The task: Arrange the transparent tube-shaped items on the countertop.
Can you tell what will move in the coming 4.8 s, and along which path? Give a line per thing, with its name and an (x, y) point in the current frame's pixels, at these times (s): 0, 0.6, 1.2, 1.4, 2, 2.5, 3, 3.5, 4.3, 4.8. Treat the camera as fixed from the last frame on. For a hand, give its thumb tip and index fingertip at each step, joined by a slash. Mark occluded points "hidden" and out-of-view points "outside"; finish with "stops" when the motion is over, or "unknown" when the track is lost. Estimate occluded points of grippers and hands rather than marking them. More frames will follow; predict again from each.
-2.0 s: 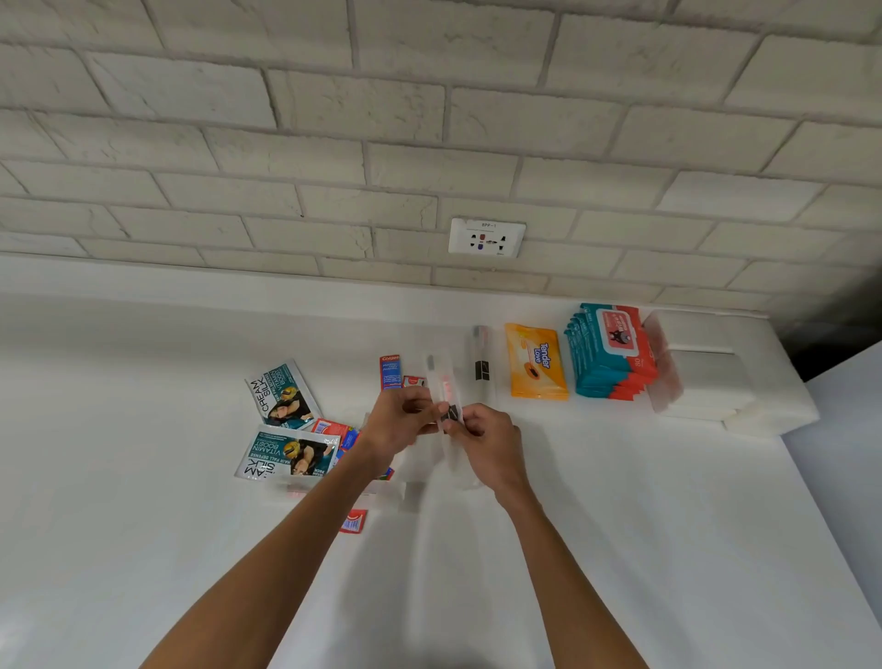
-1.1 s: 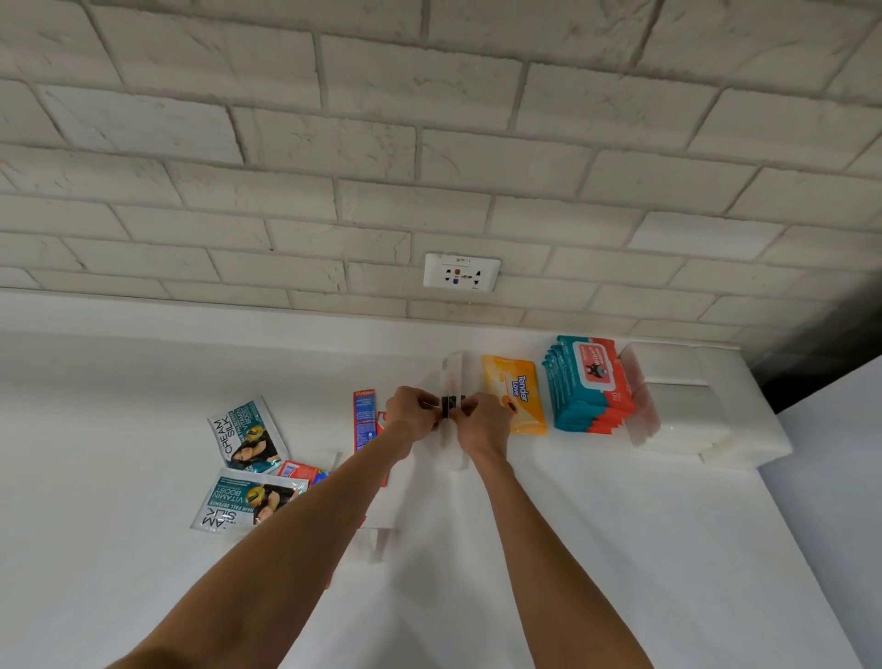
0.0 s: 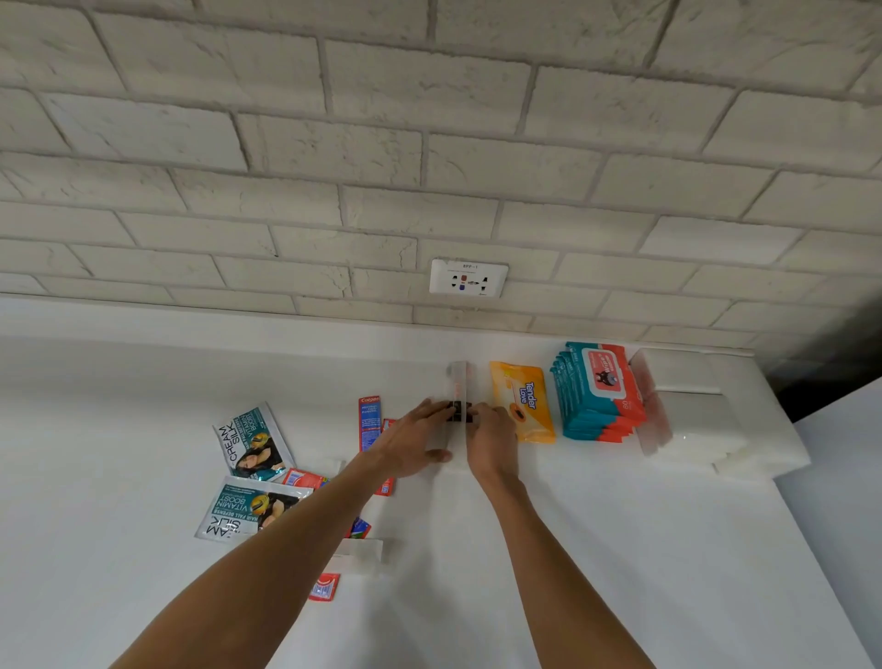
clear tube-shaped packet with black label: (350, 555) (350, 555) (350, 555) (350, 555) (230, 622) (235, 640) (272, 622) (333, 566) (425, 437) (439, 411)
left hand: (450, 454)/(452, 404) (451, 455)/(454, 404) (430, 439)/(432, 417) (396, 460)/(402, 450) (279, 566)/(284, 543) (247, 594)/(258, 567) (267, 537)/(268, 528) (355, 528)/(353, 519) (429, 432)/(428, 432) (431, 419)/(431, 420)
right hand: (478, 420)/(471, 416) (475, 422)/(467, 425) (461, 428)/(464, 419) (431, 456)/(428, 454) (300, 573)/(298, 543) (324, 589)/(319, 549) (341, 574)/(342, 559) (360, 549)/(365, 541) (436, 446)/(438, 445) (447, 423)/(447, 424)

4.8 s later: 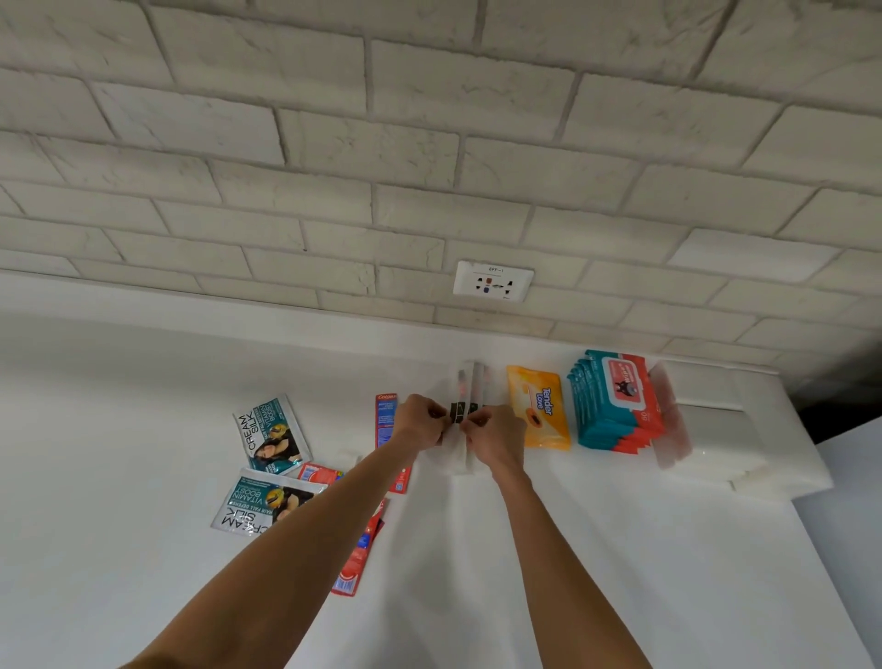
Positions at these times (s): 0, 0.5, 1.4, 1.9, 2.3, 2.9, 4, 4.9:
clear tube-shaped packet with black label: (303, 584) (303, 584) (303, 584) (303, 584) (303, 584) (303, 584) (303, 560) (352, 497)
left hand: (447, 420)/(447, 421) (454, 423)/(448, 405) (448, 458)/(460, 396) (453, 457)/(461, 396) (455, 457)/(462, 396) (381, 461)/(390, 449) (303, 579)/(281, 563) (316, 534)/(320, 516)
right hand: (463, 424)/(463, 425) (471, 418)/(468, 420) (480, 423)/(476, 416) (480, 417)/(474, 423) (476, 421)/(480, 415) (398, 462)/(398, 451) (326, 556)/(333, 526) (378, 470)/(383, 473)

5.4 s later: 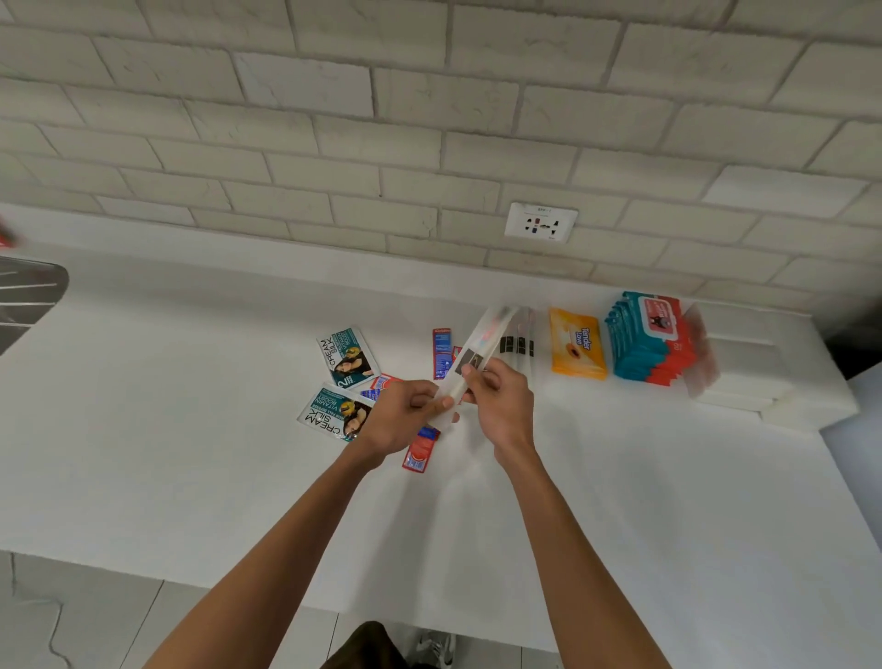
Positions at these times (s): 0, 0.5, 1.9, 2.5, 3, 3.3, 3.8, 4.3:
clear tube-shaped packet with black label: (470, 363) (497, 362) (501, 342) stops
left hand: (452, 399)/(452, 407) (491, 377)/(484, 385) (496, 380)/(496, 349) (495, 376)/(493, 340) (493, 379)/(497, 338) (494, 380)/(496, 338) (492, 371)/(495, 333) (433, 353)/(437, 343)
right hand: (469, 366)/(466, 370) (490, 376)/(503, 374) (510, 350)/(511, 350) (524, 363)/(530, 348) (522, 370)/(532, 345) (521, 369)/(532, 344) (520, 361)/(530, 344) (486, 354)/(492, 339)

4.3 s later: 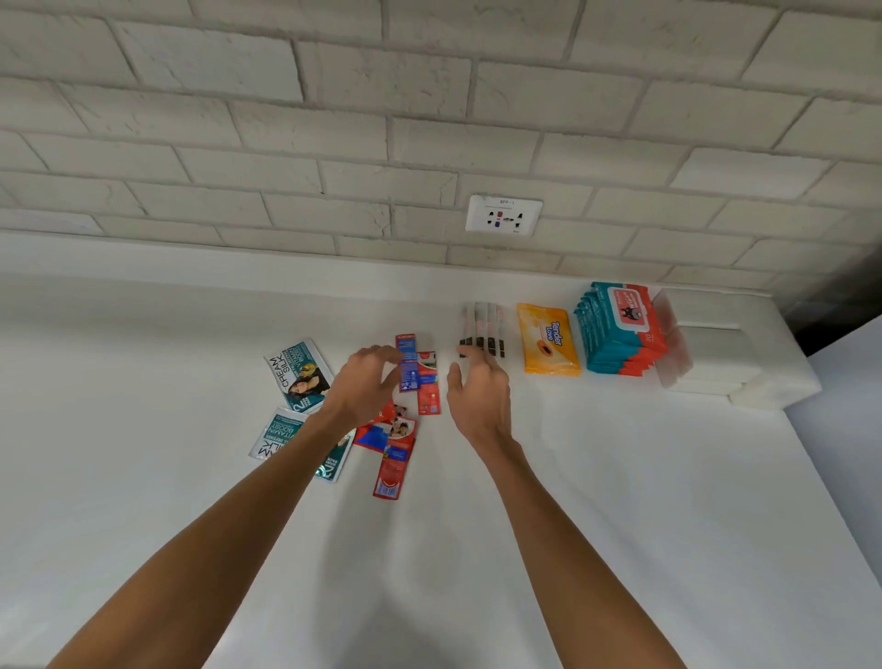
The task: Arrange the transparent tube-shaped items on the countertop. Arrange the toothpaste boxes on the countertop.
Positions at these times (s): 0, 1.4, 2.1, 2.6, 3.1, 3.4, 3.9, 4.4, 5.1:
red and blue toothpaste sachet: (408, 361) (396, 355) (388, 362) (395, 360) (406, 345) (410, 334) (430, 331) (429, 334) (426, 324)
red and blue toothpaste sachet: (429, 383) (429, 383) (429, 383) (429, 383) (389, 347) (392, 366) (401, 382) stops
left hand: (398, 366)/(402, 354) (356, 385)/(358, 368) (380, 368)/(379, 376) (391, 369)/(387, 365) (403, 358)/(399, 349) (403, 345)/(399, 336) (422, 347)/(419, 331) (426, 358)/(430, 332) (423, 355)/(425, 322)
right hand: (456, 364)/(461, 347) (388, 379)/(411, 364) (403, 374)/(409, 370) (417, 377)/(421, 377) (411, 364)/(423, 351) (404, 376)/(419, 365) (440, 350)/(441, 341) (427, 365)/(431, 348) (418, 355)/(433, 328)

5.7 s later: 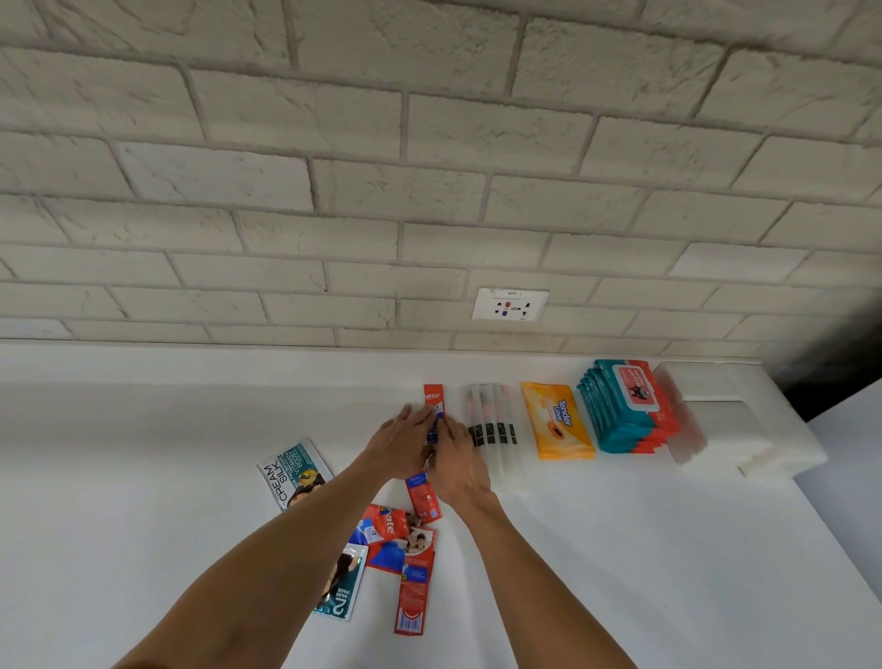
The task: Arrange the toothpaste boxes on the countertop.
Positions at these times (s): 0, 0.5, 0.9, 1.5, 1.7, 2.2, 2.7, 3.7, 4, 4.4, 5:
red and blue toothpaste sachet: (422, 494) (422, 494) (422, 494) (403, 474) (395, 478) (400, 482) (419, 484) stops
red and blue toothpaste sachet: (384, 523) (384, 523) (384, 523) (384, 523) (384, 523) (384, 523) (384, 523) (384, 523) (384, 523) (364, 528) (369, 507)
left hand: (431, 451)/(432, 414) (429, 437)/(429, 405) (388, 465)/(391, 444) (393, 474)/(398, 469) (395, 463)/(400, 474) (397, 473)/(394, 468) (416, 486)/(406, 464) (353, 477)/(365, 469) (349, 502)/(359, 491) (359, 523)/(370, 494) (371, 479)/(369, 502)
right hand: (424, 450)/(441, 415) (433, 443)/(439, 419) (426, 478)/(440, 463) (409, 484)/(420, 475) (397, 487)/(404, 474) (411, 487)/(415, 471) (425, 486)/(433, 469) (417, 491)/(420, 476) (375, 511)/(388, 494) (381, 539)/(394, 501) (393, 500)/(394, 501)

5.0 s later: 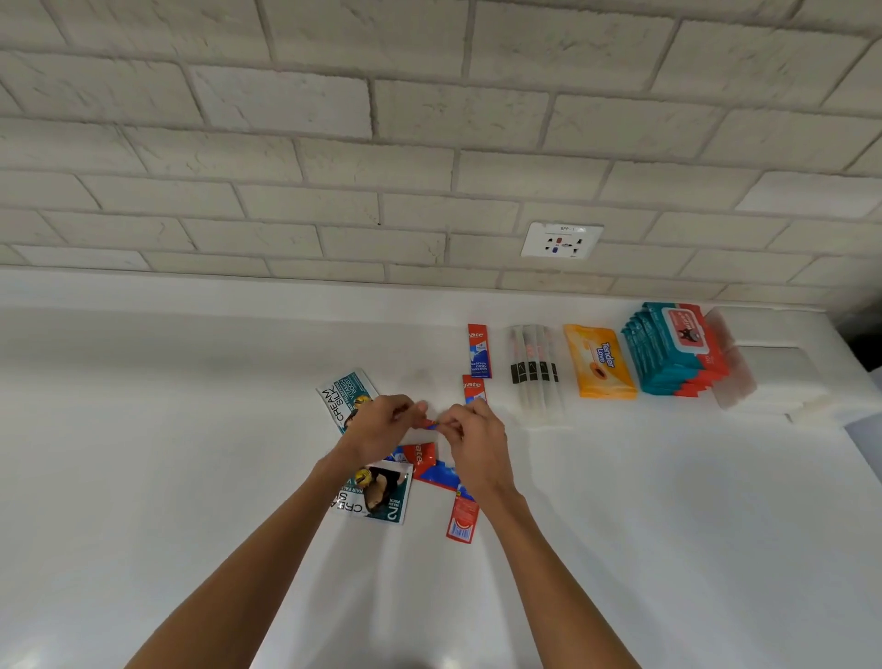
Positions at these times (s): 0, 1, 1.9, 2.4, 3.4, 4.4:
red and blue toothpaste sachet: (426, 422) (443, 399) (463, 363) (470, 342) (475, 336) (477, 337)
left hand: (424, 402)/(421, 423) (429, 418)/(436, 399) (454, 395)/(456, 362) (463, 377)/(457, 344) (465, 372)/(459, 336) (461, 371)/(459, 333)
right hand: (443, 423)/(444, 424) (432, 423)/(443, 398) (471, 390)/(482, 352) (471, 388)/(481, 355) stops

